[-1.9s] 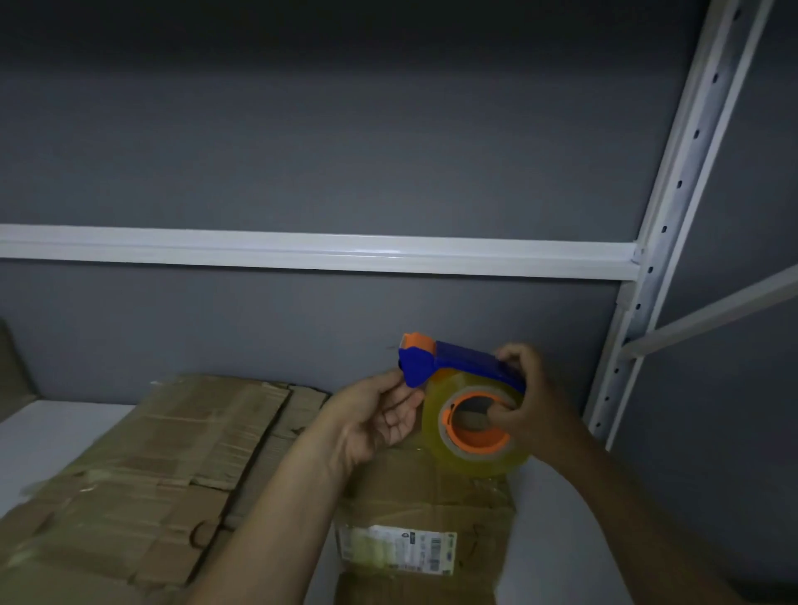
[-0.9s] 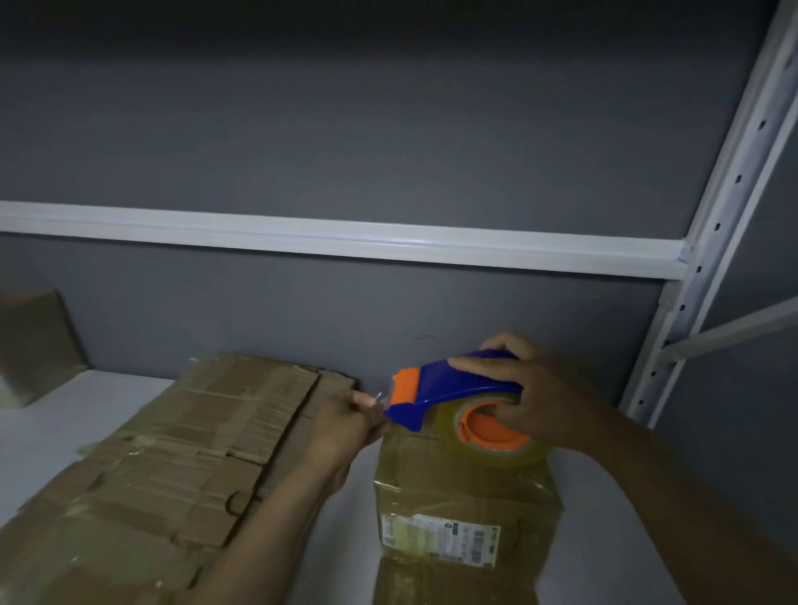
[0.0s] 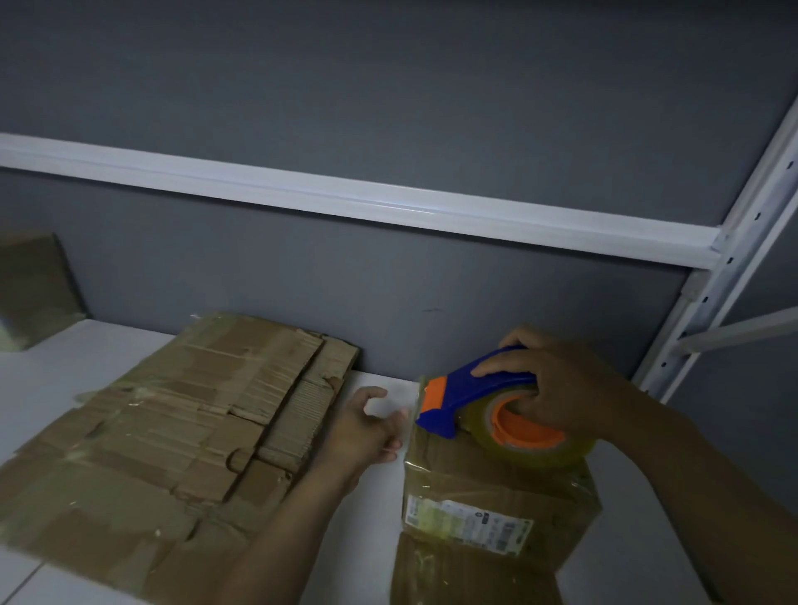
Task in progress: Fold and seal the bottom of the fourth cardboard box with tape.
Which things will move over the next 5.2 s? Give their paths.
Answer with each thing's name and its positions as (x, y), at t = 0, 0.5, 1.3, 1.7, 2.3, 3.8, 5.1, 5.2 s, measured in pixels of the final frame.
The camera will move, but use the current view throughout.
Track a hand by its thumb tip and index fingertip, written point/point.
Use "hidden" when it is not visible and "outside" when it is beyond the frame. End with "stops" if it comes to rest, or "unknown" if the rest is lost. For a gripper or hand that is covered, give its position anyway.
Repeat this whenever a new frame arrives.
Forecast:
blue and orange tape dispenser with tape roll: (507, 407) (509, 408) (563, 408) (551, 414) (577, 419) (560, 522) (557, 563) (558, 564)
small cardboard box with shipping label: (496, 486) (504, 502) (516, 496) (522, 495) (518, 497) (498, 454) (475, 471) (474, 471)
left hand: (402, 410)/(391, 393) (461, 471)/(435, 375) (459, 467)/(450, 380) (480, 515)/(464, 389) (452, 481)/(455, 380) (489, 509)/(513, 392) (505, 510)/(506, 398) (505, 509)/(507, 398)
right hand: (511, 398)/(471, 369) (500, 407)/(468, 368) (550, 398)/(529, 374) (516, 408)/(499, 381) (569, 415)/(544, 373) (570, 533)/(571, 456) (570, 537)/(559, 479) (574, 539)/(567, 481)

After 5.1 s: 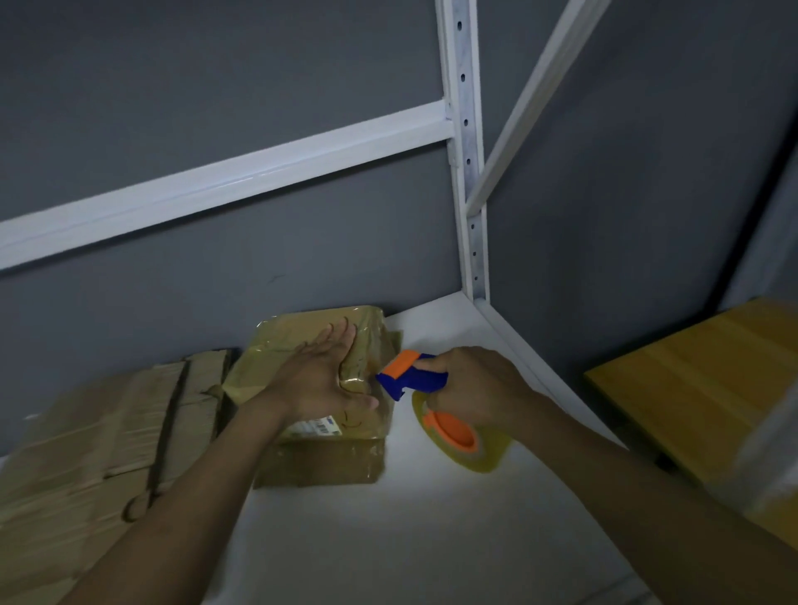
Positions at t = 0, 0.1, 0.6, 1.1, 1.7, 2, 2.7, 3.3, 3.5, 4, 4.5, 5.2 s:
blue and orange tape dispenser with tape roll: (446, 412) (447, 412) (459, 399) (459, 385) (475, 386) (475, 386) (475, 386) (479, 377) (464, 352) (424, 333) (399, 343) (403, 351)
small cardboard box with shipping label: (318, 387) (319, 387) (322, 380) (315, 383) (323, 391) (320, 393) (320, 379) (331, 356) (323, 352) stops
left hand: (380, 400)/(352, 318) (380, 399)/(352, 318) (368, 402)/(356, 317) (381, 389)/(339, 314) (371, 409)/(346, 326) (369, 407)/(343, 324) (303, 425)/(284, 368) (344, 380)/(326, 363) (387, 357)/(359, 332) (352, 311)/(366, 301) (306, 334)/(304, 343) (268, 370)/(266, 400)
right hand: (426, 389)/(408, 354) (429, 388)/(413, 352) (440, 400)/(426, 352) (441, 359)/(431, 332) (403, 320)/(383, 322) (356, 336)/(367, 320) (352, 340)/(348, 316) (498, 365)/(503, 365) (475, 343)/(485, 332) (422, 335)/(419, 263) (389, 356)/(361, 290) (374, 357)/(341, 303)

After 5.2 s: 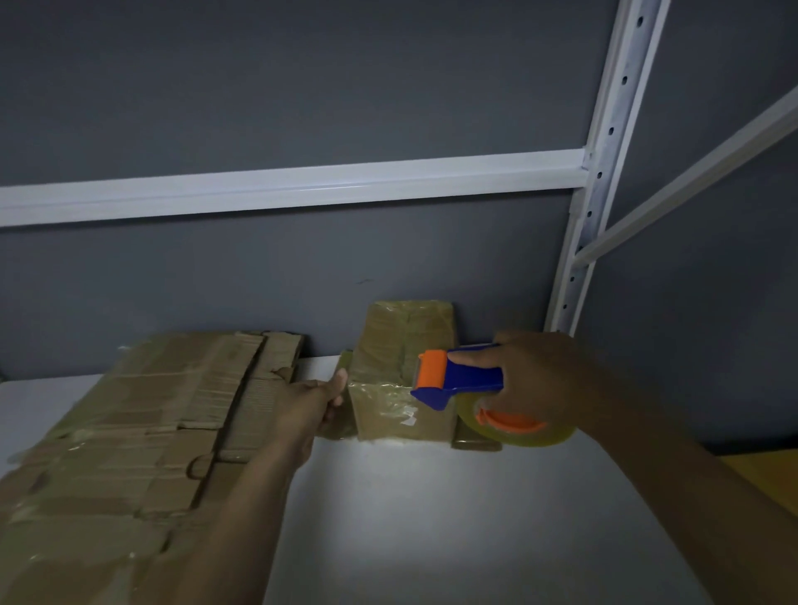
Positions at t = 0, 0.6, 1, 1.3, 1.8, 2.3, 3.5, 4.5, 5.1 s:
blue and orange tape dispenser with tape roll: (494, 394) (469, 389) (510, 401) (494, 408) (526, 442) (542, 445) (565, 460) stops
left hand: (347, 371)/(339, 400) (401, 427)/(384, 345) (399, 418)/(391, 360) (430, 422)/(419, 359) (431, 428)/(423, 366) (419, 416)/(428, 357) (372, 382)/(383, 353) (401, 395)/(366, 378) (369, 389)/(368, 362)
right hand: (464, 392)/(443, 327) (443, 386)/(422, 326) (484, 400)/(468, 336) (470, 406)/(456, 345) (506, 446)/(495, 385) (515, 430)/(507, 381) (450, 405)/(431, 356) (400, 387)/(419, 368) (422, 389)/(412, 365)

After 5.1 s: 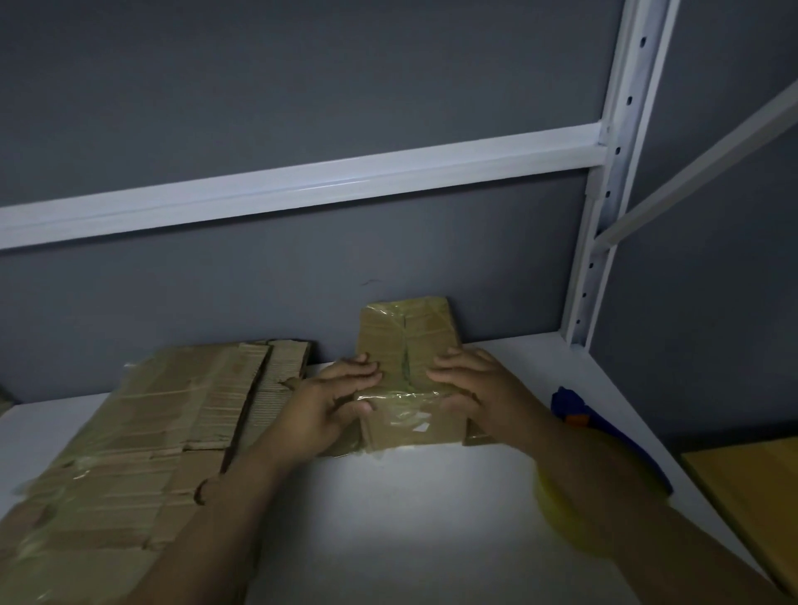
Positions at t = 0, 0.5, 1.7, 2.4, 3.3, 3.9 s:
blue and orange tape dispenser with tape roll: (601, 462) (601, 462) (601, 462) (589, 478) (536, 427) (525, 376)
small cardboard box with shipping label: (410, 373) (401, 400) (389, 400) (410, 387) (402, 390) (402, 390)
left hand: (380, 400)/(378, 369) (375, 341)/(352, 317) (388, 430)/(363, 402) (444, 412)/(447, 385) (428, 359)/(438, 376) (343, 380)/(341, 402)
right hand: (437, 395)/(425, 369) (468, 399)/(456, 372) (452, 390)/(434, 351) (592, 453)/(607, 454) (510, 425)/(497, 326) (502, 368)/(471, 300)

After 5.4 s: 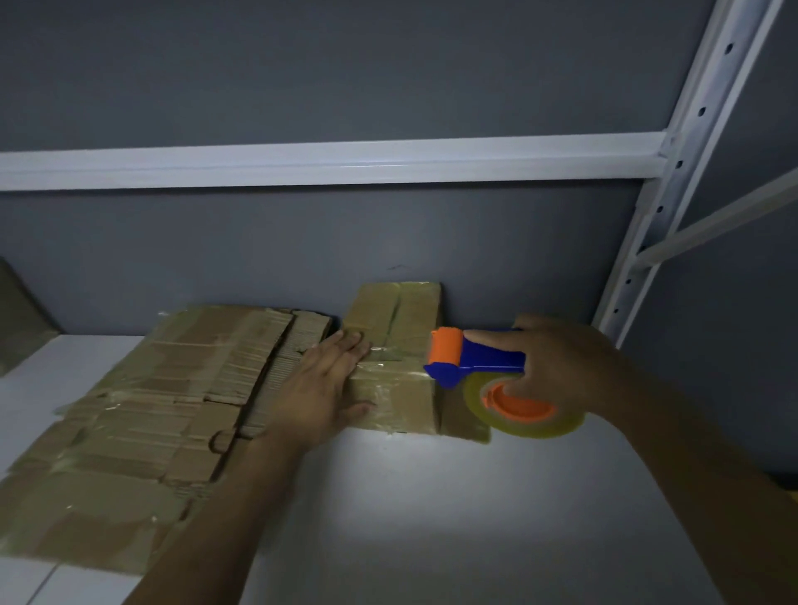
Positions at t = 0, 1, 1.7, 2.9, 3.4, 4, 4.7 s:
blue and orange tape dispenser with tape roll: (509, 383) (533, 411) (538, 420) (562, 468) stops
small cardboard box with shipping label: (391, 359) (407, 348) (403, 349) (406, 354) (402, 350) (404, 353) (409, 369)
left hand: (378, 404)/(365, 341) (431, 407)/(425, 345) (429, 417)/(427, 341) (342, 353)/(366, 328) (374, 383)/(366, 348) (414, 372)/(400, 348) (401, 390)/(400, 351)
right hand: (486, 376)/(467, 310) (516, 427)/(510, 353) (517, 412)/(512, 351) (461, 380)/(431, 343) (433, 375)/(427, 354) (410, 368)/(434, 361) (460, 361)/(441, 344)

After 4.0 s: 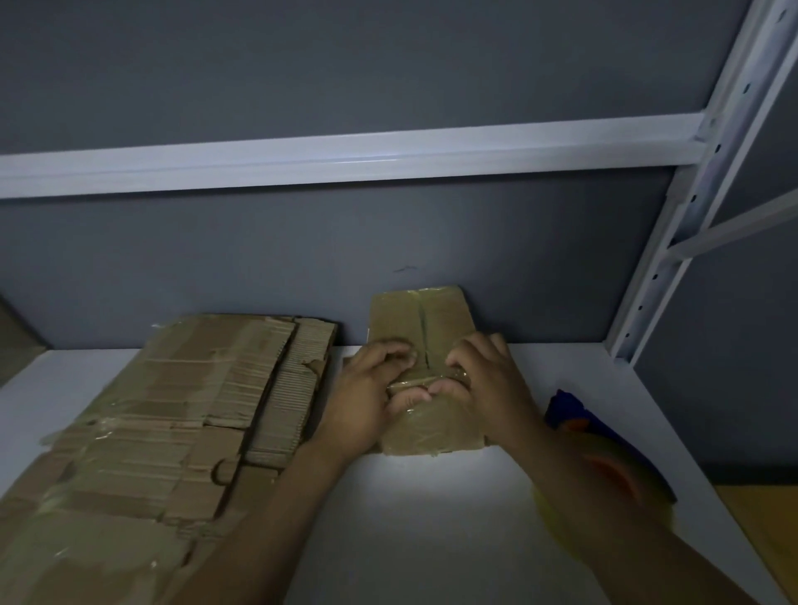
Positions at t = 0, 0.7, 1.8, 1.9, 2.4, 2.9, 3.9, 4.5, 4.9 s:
small cardboard box with shipping label: (424, 371) (429, 386) (431, 445) (429, 442) (434, 444) (435, 453) (401, 431) (405, 442) (409, 433)
left hand: (434, 389)/(414, 359) (421, 411)/(416, 364) (404, 395)/(372, 346) (404, 395)/(362, 349) (400, 392)/(359, 341) (388, 399)/(371, 429) (359, 485)/(324, 410) (389, 459)/(358, 398) (413, 457)/(345, 352)
right hand: (428, 383)/(453, 372) (482, 372)/(461, 355) (470, 404)/(493, 353) (464, 400)/(491, 346) (464, 394)/(497, 339) (495, 391)/(485, 432) (468, 431)/(476, 407) (457, 476)/(464, 401) (413, 447)/(454, 367)

